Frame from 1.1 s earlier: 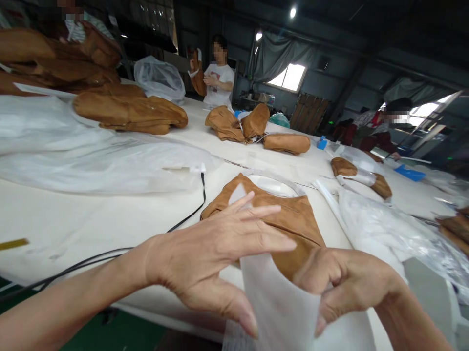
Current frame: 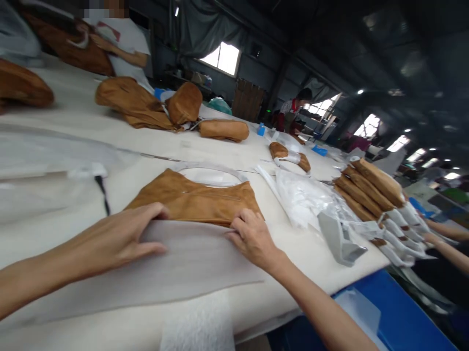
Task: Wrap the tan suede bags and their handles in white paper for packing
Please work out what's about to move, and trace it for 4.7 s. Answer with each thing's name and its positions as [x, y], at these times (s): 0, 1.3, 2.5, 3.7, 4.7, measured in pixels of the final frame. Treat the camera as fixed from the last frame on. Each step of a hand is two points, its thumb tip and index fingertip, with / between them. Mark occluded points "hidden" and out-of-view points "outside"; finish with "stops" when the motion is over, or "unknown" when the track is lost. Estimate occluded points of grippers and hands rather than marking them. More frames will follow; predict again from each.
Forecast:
tan suede handbag with zipper: [196, 203] [208, 221] [200, 223] [193, 216] [193, 216]
wide white paper sheet: [172, 263] [172, 271] [194, 276] [215, 262] [215, 262]
left hand: [164, 245]/[168, 222] [142, 243]/[149, 249] [194, 251]/[208, 225] [192, 279]/[214, 242] [199, 270]/[216, 237]
right hand: [226, 234]/[231, 233] [239, 248]/[226, 246] [233, 258]/[204, 266] [220, 278]/[214, 240] [209, 213]/[205, 199]

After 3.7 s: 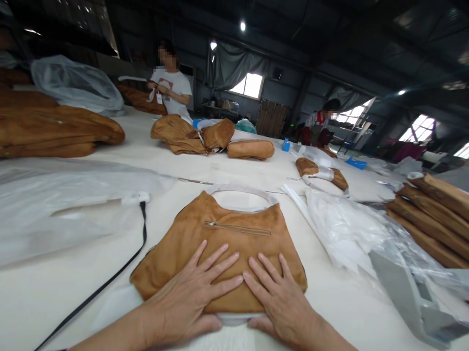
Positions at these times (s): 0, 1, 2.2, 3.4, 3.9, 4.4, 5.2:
long white paper strip: [233, 338] [233, 338] hidden [229, 196] [233, 195] [233, 193] [234, 229]
left hand: [220, 328]/[244, 282] [228, 316]/[246, 275] [221, 319]/[241, 276] unknown
right hand: [251, 331]/[243, 278] [238, 246]/[234, 226] [279, 205]/[277, 211] [240, 195]/[244, 195] [241, 188]/[246, 189] [244, 185]/[243, 188] [241, 280]/[231, 263]

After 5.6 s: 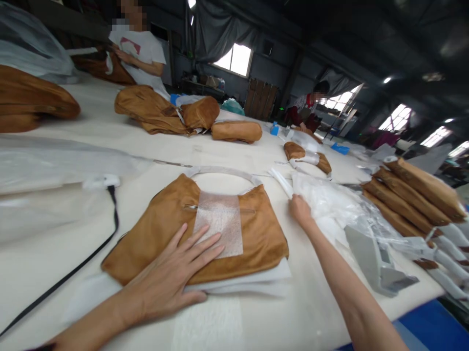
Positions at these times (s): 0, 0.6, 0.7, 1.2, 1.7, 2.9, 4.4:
tan suede handbag with zipper: [202, 232] [202, 232] [202, 232] [202, 232] [210, 222] [206, 235] [208, 234]
long white paper strip: [218, 224] [219, 228] [219, 228] [218, 224] [221, 220] [217, 228] [210, 251]
white rolled paper stick: [286, 189] [312, 197] [325, 205] [253, 292] [217, 259] hidden hidden
left hand: [205, 298]/[223, 249] [209, 298]/[225, 247] [208, 292]/[225, 247] [209, 271]/[225, 250] [201, 259]/[223, 243] [203, 285]/[221, 256] [195, 268]/[214, 269]
right hand: [280, 198]/[284, 194] [308, 196]/[308, 202] [322, 207]/[323, 212] [274, 301]/[274, 302] [208, 264]/[202, 270] [244, 282]/[219, 275] [220, 257]/[230, 271]

